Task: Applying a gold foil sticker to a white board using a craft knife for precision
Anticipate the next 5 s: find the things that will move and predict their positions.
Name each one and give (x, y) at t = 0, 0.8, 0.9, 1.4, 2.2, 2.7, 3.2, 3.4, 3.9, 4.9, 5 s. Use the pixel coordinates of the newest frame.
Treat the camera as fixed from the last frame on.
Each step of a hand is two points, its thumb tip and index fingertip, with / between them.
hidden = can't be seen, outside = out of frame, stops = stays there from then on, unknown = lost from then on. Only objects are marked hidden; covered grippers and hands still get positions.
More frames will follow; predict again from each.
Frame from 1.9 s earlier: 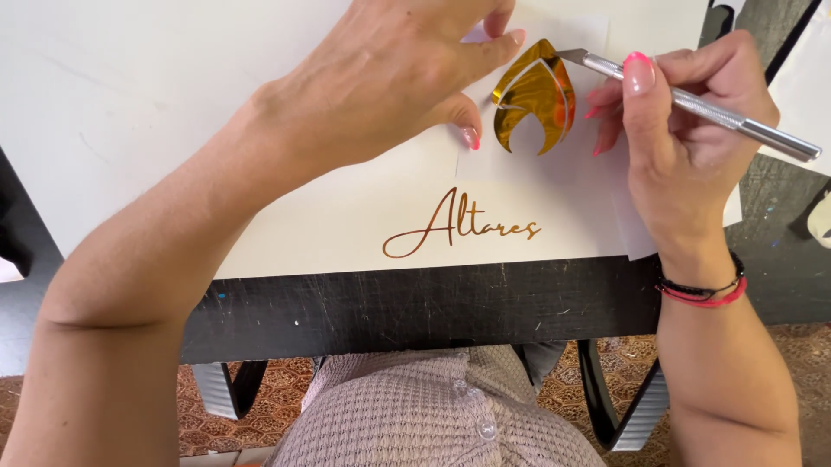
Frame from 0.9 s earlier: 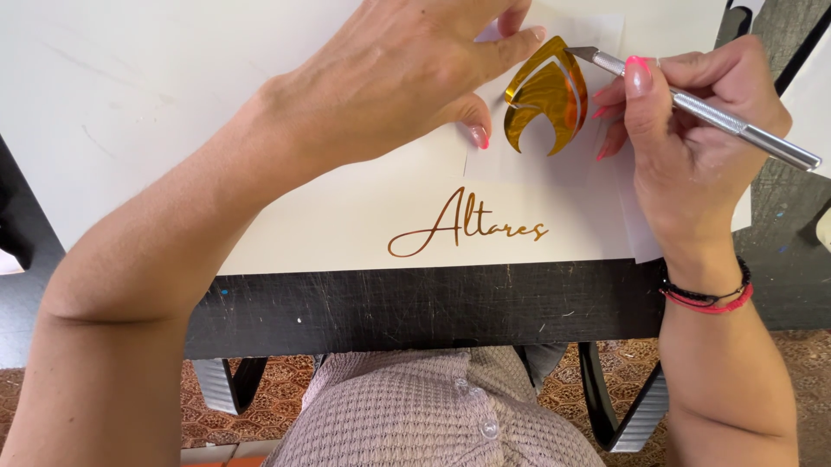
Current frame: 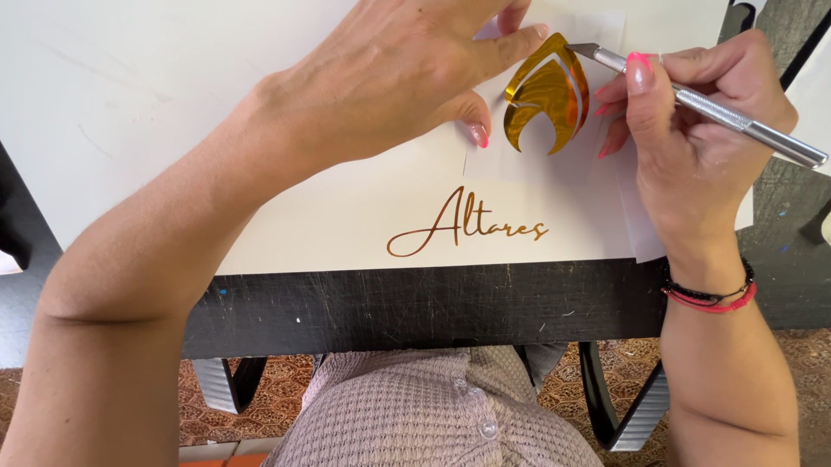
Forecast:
silver craft knife: (702, 105) (701, 105) (702, 106) (702, 107) (702, 107) (704, 112) (696, 116) (699, 115) (697, 113) (684, 114) (679, 114)
gold foil arch strip: (556, 43) (555, 43) (555, 42) (558, 42) (559, 43) (568, 44) (569, 37) stops
left hand: (490, 113)/(523, 43) (475, 148)/(491, 117) (485, 153)/(482, 121) (484, 125)/(483, 52) (518, 63)/(480, 105) (536, 68)/(543, 71) (529, 66)/(496, 92) (526, 60)/(484, 101) (536, 78)/(514, 93) (519, 62)/(490, 95) (513, 59)/(486, 95)
right hand: (639, 52)/(670, 85) (641, 51)/(669, 85) (643, 52)/(671, 83) (644, 52)/(673, 84) (644, 55)/(673, 85) (649, 57)/(644, 90) (646, 65)/(635, 97) (649, 63)/(641, 95) (646, 64)/(643, 94) (636, 72)/(640, 87) (632, 73)/(616, 91)

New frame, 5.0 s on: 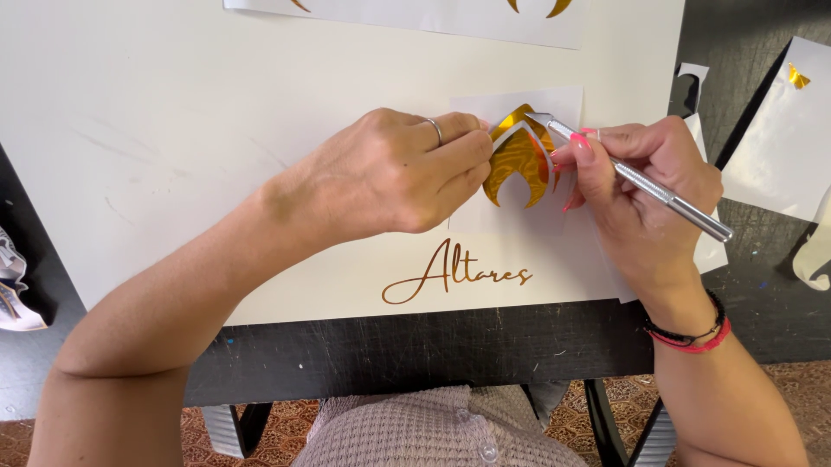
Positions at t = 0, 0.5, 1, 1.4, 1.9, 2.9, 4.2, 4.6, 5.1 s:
silver craft knife: (632, 175) (636, 175) (632, 176) (633, 177) (631, 176) (714, 182) (702, 199) (692, 204) (687, 209)
gold foil arch strip: (523, 114) (521, 114) (521, 115) (521, 115) (522, 113) (546, 132) stops
left hand: (475, 138)/(455, 166) (482, 144)/(454, 178) (484, 147)/(453, 181) (473, 134)/(459, 162) (451, 220)/(485, 157) (509, 232)/(550, 102) (510, 228)/(557, 96) (510, 227)/(544, 91) (507, 233)/(552, 100)
right hand: (585, 141)/(577, 152) (587, 138)/(595, 151) (582, 139)/(564, 155) (579, 138)/(560, 161) (584, 136)/(567, 158) (674, 135)/(679, 169) (638, 164)/(658, 188) (626, 172)/(644, 190) (621, 189)/(636, 207)

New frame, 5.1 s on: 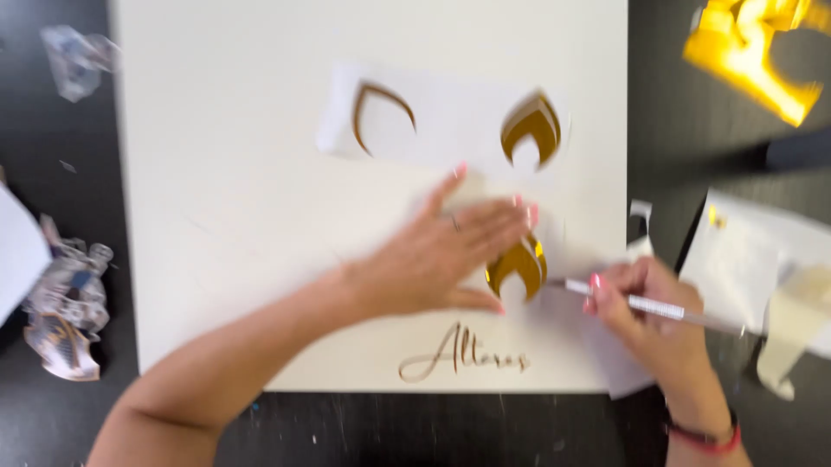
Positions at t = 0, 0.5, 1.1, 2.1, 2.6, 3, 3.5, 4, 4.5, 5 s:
silver craft knife: (649, 306) (682, 292) (696, 268) (690, 269) (690, 269) (685, 272) (643, 295) (657, 290) (670, 288) (697, 292)
left hand: (508, 315)/(538, 218) (505, 306)/(529, 215) (506, 308)/(528, 218) (505, 308)/(528, 220) (505, 308)/(528, 220) (506, 309)/(537, 210) (522, 304)/(540, 222) (523, 318)/(549, 236) (528, 308)/(557, 268) (526, 325)/(541, 209)
right hand: (597, 287)/(611, 303) (641, 263)/(652, 289) (659, 240)/(667, 271) (655, 239)/(663, 270) (656, 237)/(660, 268) (652, 239)/(650, 250) (594, 265)/(617, 280) (610, 261)/(634, 287) (627, 255)/(645, 279) (657, 243)/(655, 234)

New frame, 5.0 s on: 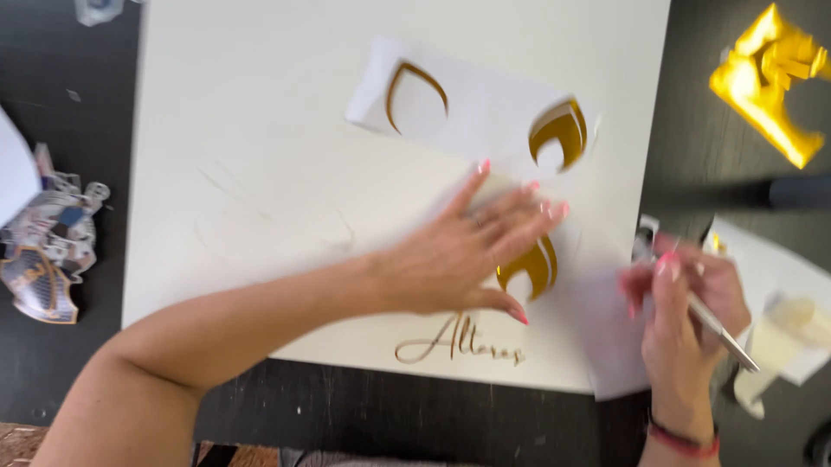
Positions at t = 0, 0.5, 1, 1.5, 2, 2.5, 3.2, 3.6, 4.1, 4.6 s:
silver craft knife: (701, 313) (591, 284) (670, 338) (575, 329) (570, 329) (569, 327) (564, 324) (564, 325) (567, 327) (654, 336)
left hand: (528, 325)/(562, 211) (516, 330)/(551, 206) (514, 329)/(549, 204) (504, 320)/(549, 201) (509, 319)/(550, 204) (507, 314)/(549, 205) (506, 315)/(550, 205) (508, 314)/(553, 207) (500, 322)/(513, 250) (504, 323)/(508, 246)
right hand: (669, 260)/(666, 252) (565, 265)/(560, 248) (713, 347)/(620, 285) (543, 295)/(550, 299) (537, 295)/(545, 301) (538, 294)/(543, 301) (536, 291)/(541, 295) (534, 293)/(542, 299) (534, 293)/(543, 300) (614, 294)/(616, 302)

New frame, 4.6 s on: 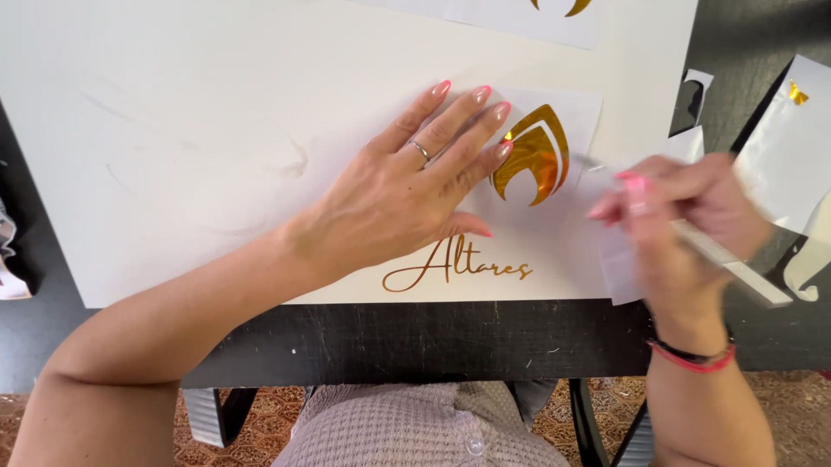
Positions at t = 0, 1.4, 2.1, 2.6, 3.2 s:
silver craft knife: (688, 233) (672, 234) (654, 181) (620, 187) (719, 305)
right hand: (637, 186)/(639, 195) (617, 199)/(633, 212) (618, 185)/(598, 121) (593, 156)/(580, 139) (731, 283)/(690, 258)

